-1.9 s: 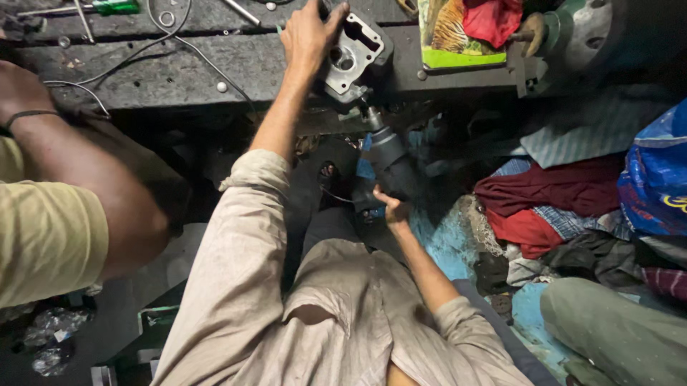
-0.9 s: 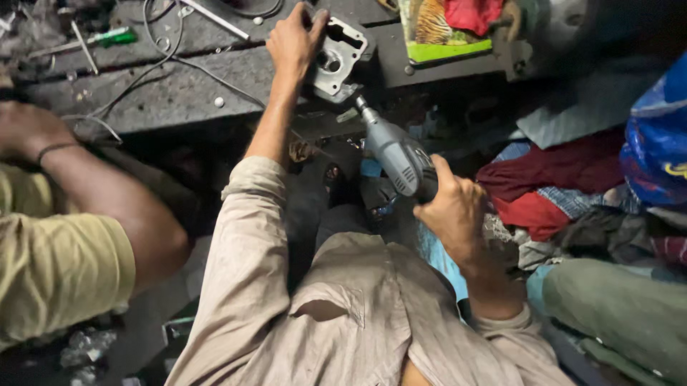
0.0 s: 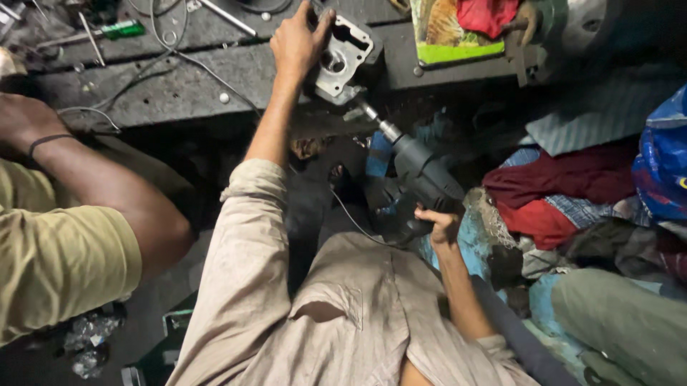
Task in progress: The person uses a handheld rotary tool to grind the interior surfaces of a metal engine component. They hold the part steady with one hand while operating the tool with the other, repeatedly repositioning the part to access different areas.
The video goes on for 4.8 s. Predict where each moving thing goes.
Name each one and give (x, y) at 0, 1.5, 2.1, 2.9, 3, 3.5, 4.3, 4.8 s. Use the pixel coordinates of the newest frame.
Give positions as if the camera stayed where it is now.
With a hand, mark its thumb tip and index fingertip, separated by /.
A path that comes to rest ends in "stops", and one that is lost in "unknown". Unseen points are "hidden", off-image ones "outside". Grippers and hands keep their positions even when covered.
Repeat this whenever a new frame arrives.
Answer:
silver engine cylinder head: (345, 58) (343, 51) (346, 49) (337, 54) (340, 56) (343, 55) (327, 47) (323, 46)
gray corded electric drill: (423, 169) (386, 166) (382, 175) (402, 156) (408, 160) (443, 138) (370, 59) (357, 39)
left hand: (331, 11)/(309, 9) (329, 7)/(308, 13) (332, 2)/(311, 4) (332, 11)/(311, 9) (331, 10)/(311, 7) (338, 6)/(315, 5) (338, 94)/(289, 38) (332, 93)/(289, 40)
right hand: (422, 211)/(423, 198) (376, 205)/(377, 204) (365, 201)/(362, 195) (395, 198)/(397, 195) (400, 200)/(401, 194) (468, 181)/(462, 159) (406, 102)/(400, 56) (391, 79)/(387, 30)

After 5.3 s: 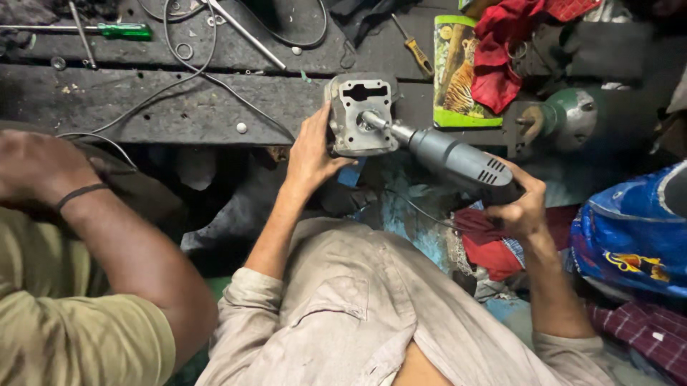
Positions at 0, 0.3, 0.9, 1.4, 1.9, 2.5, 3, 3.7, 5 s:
silver engine cylinder head: (363, 114) (368, 119) (357, 113) (372, 117) (378, 119) (369, 121) (364, 113) (368, 114) (367, 107)
gray corded electric drill: (459, 161) (458, 130) (398, 86) (500, 161) (491, 193) (461, 160) (395, 30) (433, 161) (415, 84)
left hand: (353, 166)/(326, 102) (350, 167)/(327, 100) (344, 163)/(315, 100) (388, 180)/(369, 141) (393, 72)/(386, 69) (357, 167)/(332, 112) (352, 159)/(329, 105) (357, 160)/(333, 112) (360, 155)/(320, 107)
right hand: (490, 211)/(493, 164) (508, 175)/(494, 115) (466, 80)/(430, 61) (517, 217)/(525, 176) (493, 240)/(493, 215) (481, 206)/(481, 178) (425, 57)/(438, 67) (451, 209)/(461, 160) (476, 98)/(438, 59)

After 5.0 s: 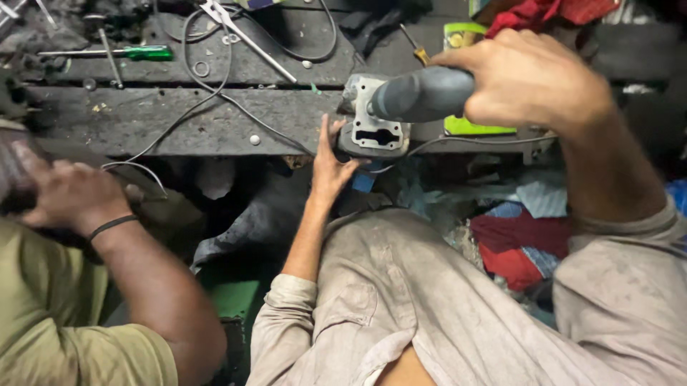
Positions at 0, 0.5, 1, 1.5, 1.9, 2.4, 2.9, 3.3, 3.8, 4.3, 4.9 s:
silver engine cylinder head: (376, 116) (375, 113) (373, 123) (369, 118) (369, 118) (371, 120) (370, 119) (370, 121) (379, 133) (397, 138) (403, 144)
gray corded electric drill: (422, 95) (532, 200) (478, 249) (412, 210) (435, 209) (468, 233) (421, 211) (431, 218) (508, 210) (414, 133) (411, 135)
left hand: (369, 163)/(329, 117) (413, 146)/(367, 101) (346, 166)/(367, 92) (339, 154)/(365, 86) (342, 157)/(367, 91) (352, 161)/(368, 91) (359, 104)/(362, 93) (350, 109)/(347, 97) (368, 147)/(351, 125) (395, 179)/(370, 142) (401, 185)/(362, 135)
right hand: (483, 109)/(444, 70) (534, 252)/(547, 221) (475, 291)/(472, 275) (408, 253)/(408, 244) (455, 253)/(461, 213) (479, 281)/(474, 255) (422, 255)/(421, 243) (444, 253)/(458, 217) (510, 259)/(519, 219) (449, 171)/(437, 139) (436, 183)/(432, 145)

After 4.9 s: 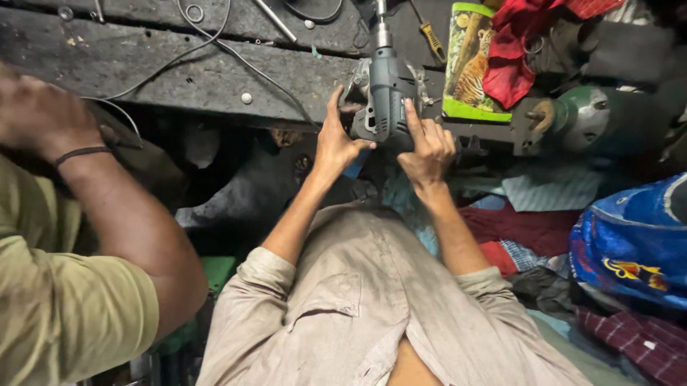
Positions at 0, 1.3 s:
silver engine cylinder head: (381, 102) (418, 112)
gray corded electric drill: (389, 91) (384, 147)
left hand: (375, 147)/(338, 87) (342, 86)/(390, 72)
right hand: (411, 146)/(410, 102) (408, 215)/(441, 172)

